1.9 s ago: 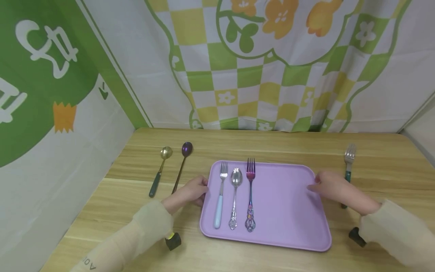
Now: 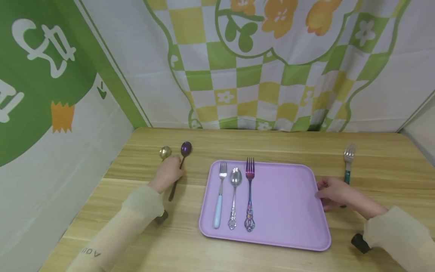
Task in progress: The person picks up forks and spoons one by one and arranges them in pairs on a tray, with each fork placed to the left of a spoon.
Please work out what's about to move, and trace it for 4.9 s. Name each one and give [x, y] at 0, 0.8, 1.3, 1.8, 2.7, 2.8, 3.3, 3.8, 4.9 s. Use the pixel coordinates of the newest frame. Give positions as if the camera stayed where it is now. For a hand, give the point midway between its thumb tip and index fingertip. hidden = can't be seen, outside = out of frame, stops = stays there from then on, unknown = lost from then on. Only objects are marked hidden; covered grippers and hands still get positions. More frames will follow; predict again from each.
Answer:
long purple spoon: [181, 168] [180, 170] [182, 173] [188, 175] [207, 180] [210, 181] [224, 184] [243, 189] [263, 192]
left hand: [177, 169] [177, 170] [180, 172] [185, 174] [204, 179] [207, 179] [221, 182] [239, 187] [258, 188]

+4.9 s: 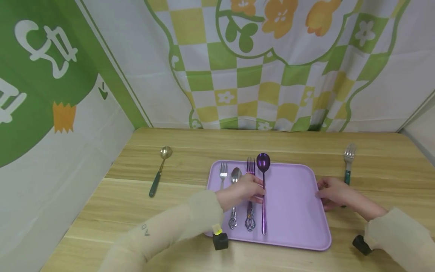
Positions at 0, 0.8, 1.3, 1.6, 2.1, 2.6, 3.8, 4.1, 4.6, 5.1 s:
left hand: [259, 188] [261, 192] [260, 195] [259, 196] [259, 196] [261, 196] [239, 166] [228, 163] [212, 166] [205, 170]

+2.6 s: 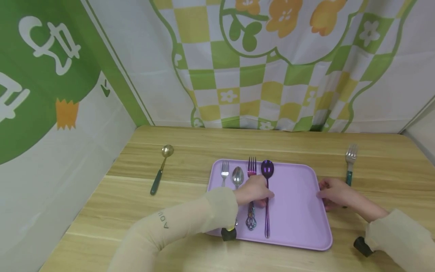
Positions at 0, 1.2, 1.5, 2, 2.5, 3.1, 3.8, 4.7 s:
left hand: [262, 196] [241, 166] [230, 162] [214, 165] [207, 169] [203, 174] [205, 183] [205, 188]
right hand: [310, 191] [310, 192] [310, 191] [310, 191] [310, 191] [310, 191] [310, 192] [322, 191]

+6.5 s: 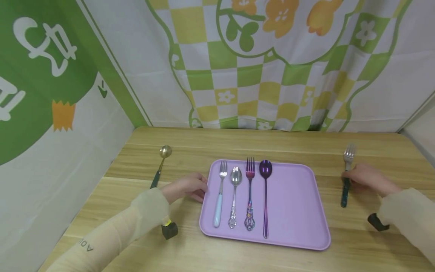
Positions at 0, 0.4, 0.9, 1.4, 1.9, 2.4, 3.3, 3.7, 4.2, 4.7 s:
fork with teal handle: [347, 175] [347, 175] [345, 179] [334, 180] [323, 182] [311, 186] [293, 195] [290, 196] [284, 197] [281, 197]

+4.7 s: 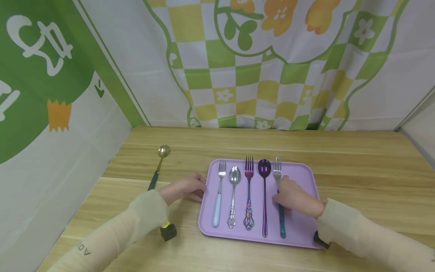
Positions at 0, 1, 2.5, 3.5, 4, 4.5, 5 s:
left hand: [201, 188] [201, 188] [201, 188] [193, 175] [187, 174] [177, 168] [165, 164]
right hand: [271, 191] [279, 190] [305, 187] [307, 190] stops

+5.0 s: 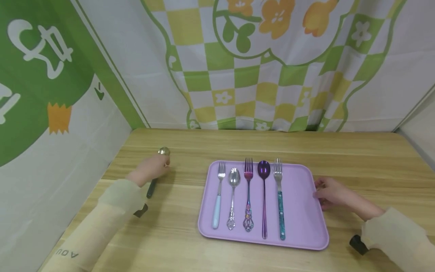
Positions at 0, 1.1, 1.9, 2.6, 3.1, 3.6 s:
gold spoon with dark green handle: [156, 173] [157, 172] [175, 177] [191, 177] [206, 182] [220, 187]
left hand: [165, 166] [154, 173] [172, 176] [189, 176] [201, 181] [215, 186]

